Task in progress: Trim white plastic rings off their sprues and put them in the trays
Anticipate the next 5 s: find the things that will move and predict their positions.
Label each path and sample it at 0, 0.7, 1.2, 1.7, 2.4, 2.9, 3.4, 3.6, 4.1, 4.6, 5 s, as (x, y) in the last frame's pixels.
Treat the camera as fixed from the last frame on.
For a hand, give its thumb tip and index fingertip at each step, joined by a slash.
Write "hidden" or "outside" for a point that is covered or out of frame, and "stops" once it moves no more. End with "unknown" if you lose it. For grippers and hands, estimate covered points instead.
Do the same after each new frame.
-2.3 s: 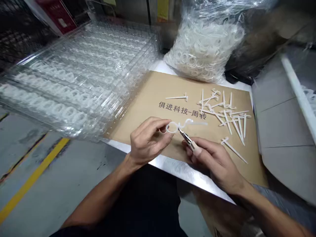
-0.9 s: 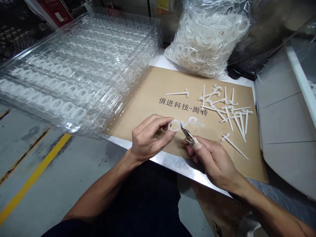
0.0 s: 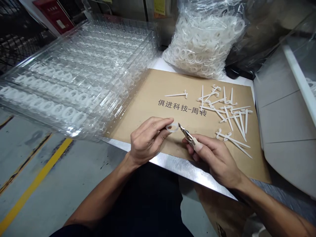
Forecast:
metal cutters with cream handles: (190, 138) (192, 137) (192, 136) (193, 136) (194, 133) (192, 132) (191, 134) (186, 128) (189, 126) (192, 125) (194, 124)
white plastic ring: (172, 127) (173, 126) (173, 126) (173, 126) (150, 139) hidden hidden hidden hidden hidden hidden
white plastic sprue: hidden hidden hidden hidden hidden hidden hidden hidden hidden outside (253, 72)
white plastic ring: hidden hidden hidden hidden hidden hidden hidden hidden hidden outside (277, 72)
left hand: (171, 130)/(175, 121) (176, 133)/(173, 122) (176, 132)/(172, 122) (175, 133)/(172, 122) (151, 145)/(153, 130) (53, 73)/(67, 66) (77, 47)/(83, 47) (199, 47)/(184, 47) outside outside (257, 48)/(241, 62)
right hand: (192, 142)/(188, 151) (193, 144)/(187, 134) (194, 144)/(188, 133) (194, 144)/(189, 133) (193, 143)/(192, 130) (192, 141)/(192, 129) (190, 142)/(186, 133) (186, 136)/(188, 127) (185, 138)/(191, 128) (185, 138)/(191, 128) (194, 133)/(197, 121)

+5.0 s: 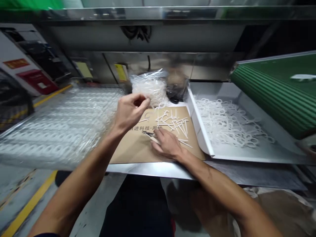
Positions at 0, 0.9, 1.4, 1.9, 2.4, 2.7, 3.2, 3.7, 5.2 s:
metal cutters with cream handles: (152, 136) (149, 141) (144, 146) (144, 147) (144, 146) (144, 146) (145, 146) (145, 146) (144, 141)
white plastic ring: hidden (124, 142) (129, 143) (131, 144) (132, 144) (132, 143) (132, 144) (133, 143) (138, 149)
white plastic sprue: (154, 107) (130, 136) (137, 135) (140, 137) (141, 137) (141, 137) (141, 137) (141, 138) hidden
white plastic ring: (162, 105) (135, 131) (141, 131) (143, 132) (143, 132) (143, 132) (143, 133) (144, 132) hidden
left hand: (149, 101)/(149, 104) (125, 144)/(125, 141) (133, 145)/(130, 140) (134, 146)/(132, 140) (135, 146)/(133, 141) (135, 146)/(133, 141) (135, 146)/(133, 141) (136, 145)/(134, 141) (140, 154)/(140, 146)
right hand: (152, 142)/(154, 135) (149, 146)/(149, 141) (145, 149)/(143, 150) (145, 149)/(143, 151) (145, 148)/(146, 155) (145, 148)/(149, 156) (146, 149)/(149, 156) (146, 147)/(149, 157) (145, 147)/(142, 148)

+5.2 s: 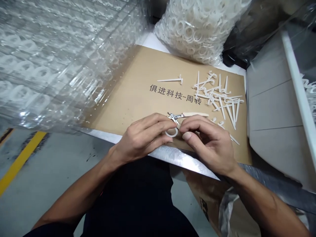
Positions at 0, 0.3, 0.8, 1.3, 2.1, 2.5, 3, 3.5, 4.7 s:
white plastic ring: (171, 131) (173, 134) (174, 135) (174, 136) (174, 136) (175, 135) (175, 134) (175, 134) (151, 151)
left hand: (172, 139)/(177, 129) (175, 143)/(180, 132) (175, 144)/(180, 130) (175, 145)/(183, 134) (178, 154)/(173, 132) (179, 146)/(174, 133) (178, 146)/(174, 133) (178, 143)/(173, 133) (155, 168)/(153, 145)
right hand: (185, 132)/(181, 133) (180, 132)/(180, 138) (182, 132)/(182, 140) (182, 133)/(181, 140) (176, 140)/(175, 134) (176, 141)/(176, 132) (176, 140)/(175, 132) (176, 139)/(176, 131) (182, 135)/(180, 124)

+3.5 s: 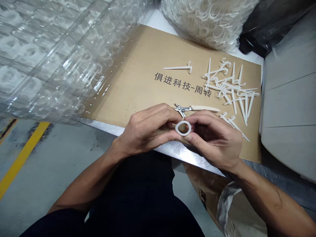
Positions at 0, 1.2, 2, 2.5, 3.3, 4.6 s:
white plastic ring: (183, 128) (159, 147) hidden hidden hidden hidden
left hand: (187, 138)/(181, 126) (164, 167)/(162, 141) (22, 19)/outside (232, 96)/(223, 86) (226, 75)/(228, 72) (203, 89)/(202, 78)
right hand: (183, 134)/(184, 125) (190, 129)/(188, 117) (187, 131)/(180, 120) (182, 133)/(189, 106) (184, 130)/(188, 112) (189, 124)/(190, 106)

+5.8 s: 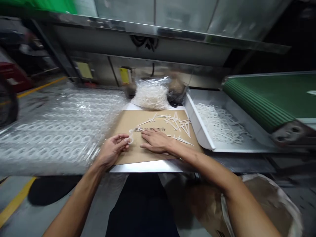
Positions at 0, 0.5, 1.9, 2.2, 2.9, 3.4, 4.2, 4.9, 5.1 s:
metal cutters with cream handles: hidden hidden (158, 142) (155, 137) (152, 141) stops
white plastic sprue: hidden hidden (147, 130) (150, 130) (155, 132) (155, 133) (157, 133) stops
white plastic ring: (130, 140) (137, 147) (136, 137) (138, 136) (140, 137) stops
left hand: (132, 139)/(129, 136) (139, 147)/(139, 145) (136, 139)/(137, 136) (139, 138)/(139, 134) (140, 139)/(140, 134) (141, 140)/(141, 135) stops
right hand: (141, 146)/(141, 138) (142, 140)/(141, 141) (162, 149)/(161, 141) (157, 140)/(154, 142) (154, 143)/(154, 150) (153, 143)/(158, 150) (153, 142)/(158, 150) (153, 143)/(154, 151) (153, 143)/(154, 151)

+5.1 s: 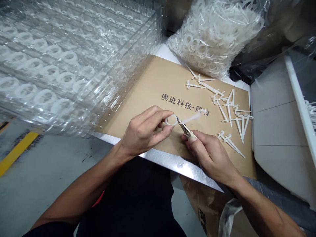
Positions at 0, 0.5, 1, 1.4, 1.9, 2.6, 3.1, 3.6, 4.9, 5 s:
white plastic sprue: (194, 117) (200, 107) (200, 107) (200, 107) (200, 107) (200, 107) (200, 107) (200, 107) hidden hidden
white plastic ring: (172, 120) (170, 120) (171, 123) (171, 122) (171, 122) (170, 122) (120, 133) hidden hidden hidden
left hand: (171, 124)/(175, 117) (175, 128)/(172, 114) (177, 132)/(169, 119) (177, 131)/(169, 120) (177, 130)/(169, 118) (176, 130)/(170, 118) (122, 139)/(130, 118) (61, 52)/(82, 52) outside outside
right hand: (188, 135)/(183, 145) (194, 135)/(194, 151) (193, 135)/(196, 151) (194, 135)/(194, 152) (193, 136)/(195, 152) (195, 135)/(190, 149) (196, 134)/(185, 141) (198, 136)/(182, 143) (184, 144)/(189, 144) (185, 144)/(188, 143)

